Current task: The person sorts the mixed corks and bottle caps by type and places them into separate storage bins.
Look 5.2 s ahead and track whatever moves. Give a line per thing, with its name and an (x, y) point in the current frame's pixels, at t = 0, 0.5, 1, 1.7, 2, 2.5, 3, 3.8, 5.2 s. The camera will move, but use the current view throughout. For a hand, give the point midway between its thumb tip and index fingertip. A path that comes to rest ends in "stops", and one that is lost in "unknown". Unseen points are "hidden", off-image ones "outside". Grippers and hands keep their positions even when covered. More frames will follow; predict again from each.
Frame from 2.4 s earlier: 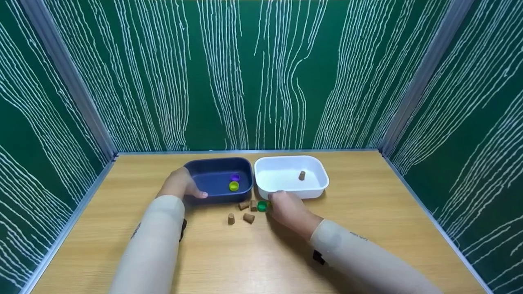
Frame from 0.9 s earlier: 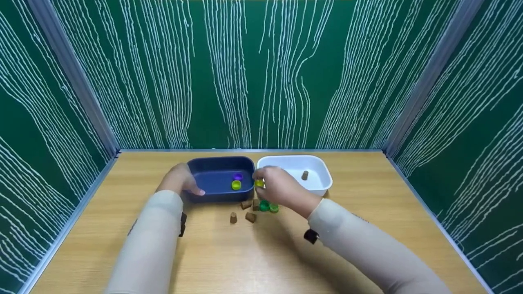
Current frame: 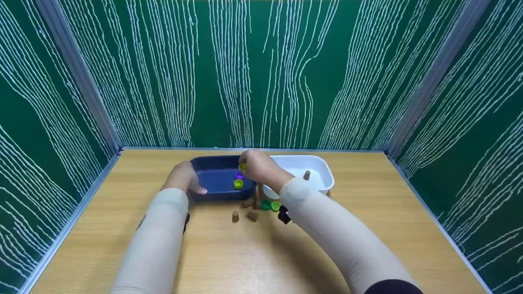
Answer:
yellow bottle cap: (243, 166) (233, 174) (229, 179) stops
right hand: (251, 167) (242, 171) (240, 172) (239, 175) (239, 172) (255, 172) (269, 180) (282, 201) (290, 207)

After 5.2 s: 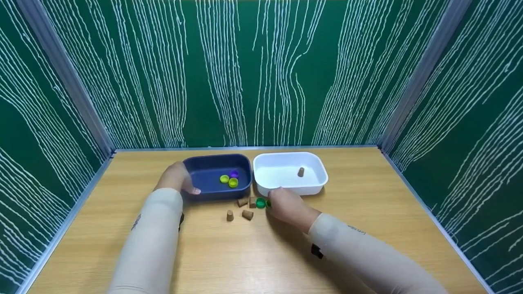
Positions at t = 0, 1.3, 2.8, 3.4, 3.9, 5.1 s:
light green bottle cap: (269, 203) (259, 198) (229, 180) (224, 182) (225, 182) (228, 180)
right hand: (284, 204) (271, 202) (238, 177) (235, 178) (238, 177) (250, 179)

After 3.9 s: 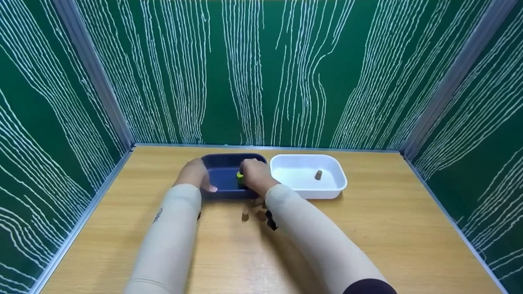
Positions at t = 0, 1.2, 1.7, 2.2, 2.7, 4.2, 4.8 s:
right hand: (254, 177) (267, 180) (282, 194) (288, 205) (286, 206) (282, 206) (278, 208)

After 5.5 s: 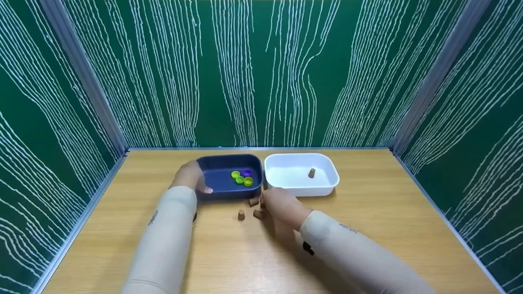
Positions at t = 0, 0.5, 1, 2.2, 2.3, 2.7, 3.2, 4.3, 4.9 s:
dark green bottle cap: hidden hidden (251, 177) (230, 182) stops
right hand: (273, 207) (278, 193) (261, 178) (241, 177) (241, 178) (240, 182) (241, 178) (256, 179) (262, 199)

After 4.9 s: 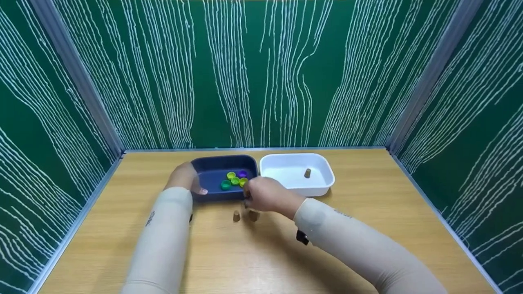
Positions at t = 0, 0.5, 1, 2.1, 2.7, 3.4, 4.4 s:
brown cork: (253, 216) (253, 216) (251, 215) hidden (255, 205) (279, 167) (294, 167)
right hand: (257, 200) (259, 213) (262, 212) (259, 211) (265, 205) (285, 168) (304, 164)

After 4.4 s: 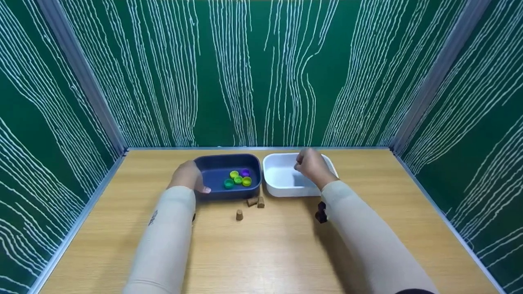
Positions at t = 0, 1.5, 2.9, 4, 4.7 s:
right hand: (307, 164) (302, 163) (247, 206) (247, 215) (247, 208)

